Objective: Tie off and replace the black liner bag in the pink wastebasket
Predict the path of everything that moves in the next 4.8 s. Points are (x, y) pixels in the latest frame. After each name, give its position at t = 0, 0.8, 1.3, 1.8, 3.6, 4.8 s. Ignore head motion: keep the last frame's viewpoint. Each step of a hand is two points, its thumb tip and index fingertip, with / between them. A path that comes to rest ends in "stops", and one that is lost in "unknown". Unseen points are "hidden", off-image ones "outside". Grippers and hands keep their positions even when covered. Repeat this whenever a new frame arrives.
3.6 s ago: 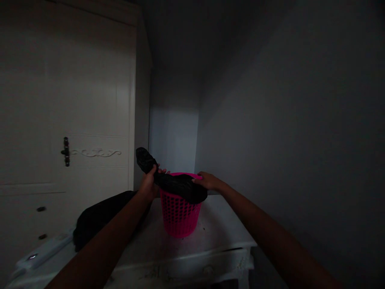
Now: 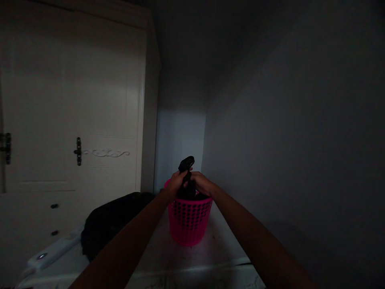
small black liner bag: (189, 191) (189, 191) (188, 191) (189, 194) (234, 213) (231, 231)
large black liner bag: (112, 220) (112, 220) (112, 220) (112, 220) (112, 220) (157, 180)
left hand: (190, 169)/(192, 171) (183, 172)/(186, 174) (185, 176)/(187, 178) (168, 175)/(169, 177) (152, 241)/(158, 221) (136, 151)/(147, 153)
right hand: (185, 181)/(183, 181) (192, 186)/(190, 180) (184, 186)/(187, 181) (207, 186)/(211, 193) (243, 208)/(240, 198) (179, 186)/(173, 182)

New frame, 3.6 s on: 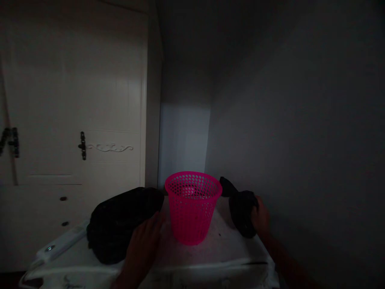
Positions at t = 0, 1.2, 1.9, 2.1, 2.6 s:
small black liner bag: (242, 210) (251, 232) stops
large black liner bag: (122, 222) (162, 175) (203, 182) (205, 185) (199, 198)
left hand: (158, 235)/(164, 216) (139, 144)/(151, 146) (186, 183)/(186, 184) (193, 204)/(196, 203) (192, 232)/(196, 233)
right hand: (252, 205)/(248, 195) (185, 182)/(178, 178) (214, 166)/(209, 168) (228, 157)/(215, 164) (225, 178)/(225, 175)

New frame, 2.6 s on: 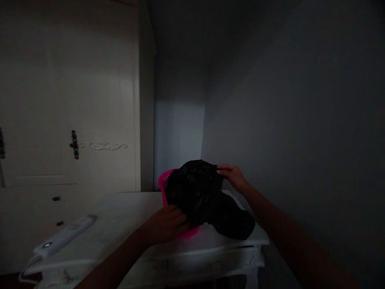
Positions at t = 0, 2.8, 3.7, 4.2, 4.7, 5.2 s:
large black liner bag: (192, 191) (180, 203) (179, 204) (184, 202) (183, 197) (180, 197)
left hand: (185, 221)/(190, 223) (151, 206)/(154, 203) (191, 181)/(189, 183) (182, 197)/(175, 203) (180, 191)/(180, 182) (150, 228)/(149, 217)
right hand: (217, 172)/(217, 169) (203, 218)/(198, 212) (207, 214)/(201, 207) (199, 168)/(196, 166) (195, 167)/(192, 170) (206, 225)/(203, 219)

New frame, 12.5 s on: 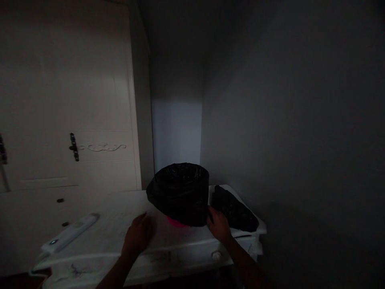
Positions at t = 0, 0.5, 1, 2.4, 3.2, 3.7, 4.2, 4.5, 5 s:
small black liner bag: (234, 210) (234, 210) (234, 210) (234, 210) (230, 206) (241, 170) (210, 170) (190, 170) (189, 178)
large black liner bag: (179, 193) (179, 193) (183, 193) (127, 159) (126, 211) (113, 211) stops
left hand: (150, 224)/(151, 219) (140, 186)/(144, 183) (160, 176)/(160, 177) (63, 171)/(70, 166) (110, 202)/(112, 200) (162, 181)/(166, 176) (186, 190)/(187, 193) (181, 181)/(183, 184) (177, 167)/(183, 165)
right hand: (208, 215)/(205, 207) (214, 176)/(207, 179) unknown

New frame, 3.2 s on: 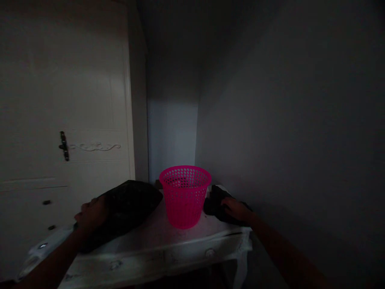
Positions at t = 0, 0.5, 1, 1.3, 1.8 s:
small black liner bag: (224, 206) (234, 171) (205, 171) (187, 171) (186, 178)
large black liner bag: (122, 212) (111, 211) stops
left hand: (104, 203)/(107, 201) (159, 181)/(163, 176) (183, 189)/(183, 193) (178, 181)/(180, 184) (174, 168)/(179, 166)
right hand: (228, 210)/(221, 207) (243, 150)/(237, 148) unknown

